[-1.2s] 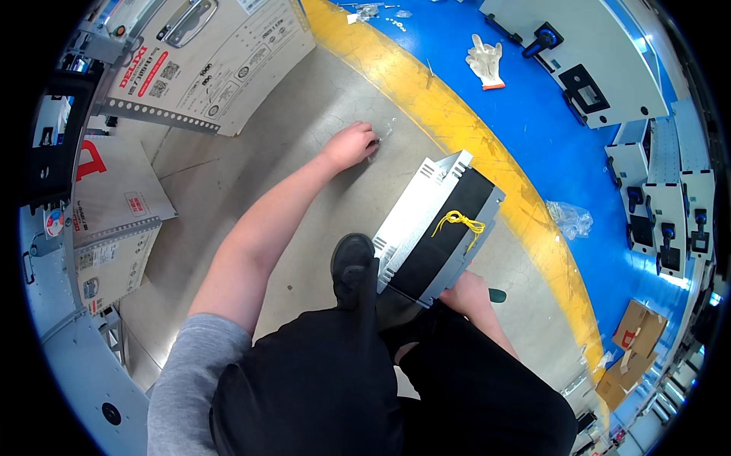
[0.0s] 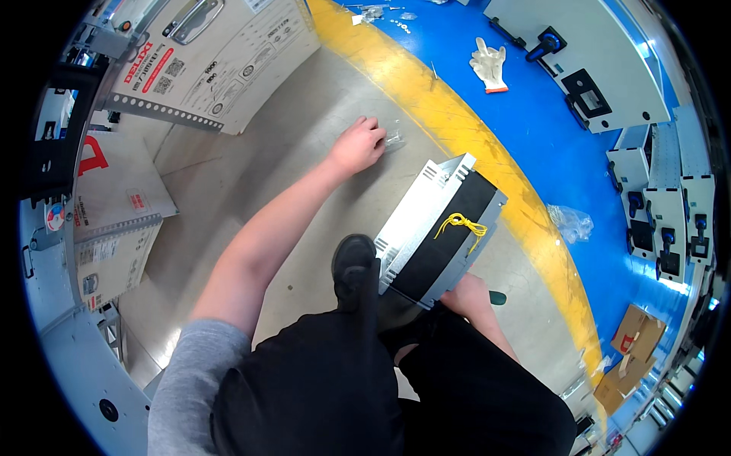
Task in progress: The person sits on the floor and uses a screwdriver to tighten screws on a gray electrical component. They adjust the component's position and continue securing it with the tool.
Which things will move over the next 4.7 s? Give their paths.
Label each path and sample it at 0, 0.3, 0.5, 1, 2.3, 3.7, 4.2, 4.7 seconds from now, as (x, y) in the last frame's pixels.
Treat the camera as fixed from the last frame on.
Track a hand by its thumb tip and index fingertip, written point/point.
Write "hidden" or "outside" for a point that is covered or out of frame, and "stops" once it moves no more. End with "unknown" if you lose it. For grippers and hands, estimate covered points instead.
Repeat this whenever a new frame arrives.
small metal fastener: hidden (385, 232) (391, 253) (390, 261) (398, 259) stops
left hand: (380, 146)/(378, 144) (385, 232)/(385, 233) (389, 255)/(389, 253) (388, 263)/(387, 260) (395, 257)/(392, 258) (393, 258)/(395, 254) stops
right hand: (435, 287)/(447, 283) (440, 288)/(449, 283) (445, 285)/(450, 280) stops

